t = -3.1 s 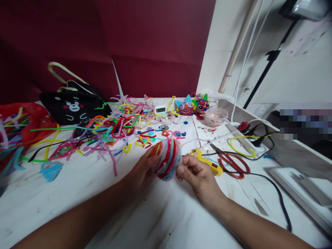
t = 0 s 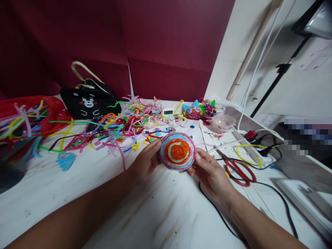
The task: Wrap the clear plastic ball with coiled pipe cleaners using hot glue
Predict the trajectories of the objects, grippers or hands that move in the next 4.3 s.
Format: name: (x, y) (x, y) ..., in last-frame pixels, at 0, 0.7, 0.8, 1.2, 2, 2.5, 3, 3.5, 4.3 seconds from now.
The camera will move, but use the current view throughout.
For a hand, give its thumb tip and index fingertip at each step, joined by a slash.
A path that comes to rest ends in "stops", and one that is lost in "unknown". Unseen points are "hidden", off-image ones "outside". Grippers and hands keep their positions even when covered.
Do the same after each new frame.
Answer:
striped pipe-cleaner-wrapped ball: (178, 151) (178, 153) (179, 153) (180, 156) (177, 162) (171, 150) (149, 150) (147, 157) (147, 157)
left hand: (164, 141)/(171, 140) (163, 142)/(170, 141) (163, 144)/(171, 143) (165, 143)/(171, 145) (181, 176)/(176, 145) (174, 158)/(173, 141) (152, 162)/(150, 138) unknown
right hand: (195, 154)/(189, 154) (196, 153)/(196, 159) (197, 154)/(199, 160) (197, 155)/(200, 163) (191, 158)/(193, 166) (192, 155)/(187, 159) (170, 222)/(167, 223) (168, 230)/(165, 232) (168, 237)/(162, 236)

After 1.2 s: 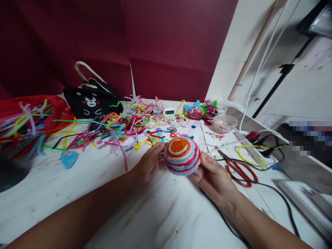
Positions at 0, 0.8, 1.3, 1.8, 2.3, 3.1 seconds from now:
striped pipe-cleaner-wrapped ball: (182, 156) (179, 162) (173, 150) (150, 149) (149, 157) (149, 157)
left hand: (167, 143)/(173, 145) (182, 176)/(178, 145) (176, 158)/(174, 141) (154, 162)/(152, 137) unknown
right hand: (199, 155)/(202, 163) (193, 157)/(194, 166) (194, 154)/(189, 159) (172, 220)/(169, 222) (170, 228)/(167, 230) (169, 235)/(163, 235)

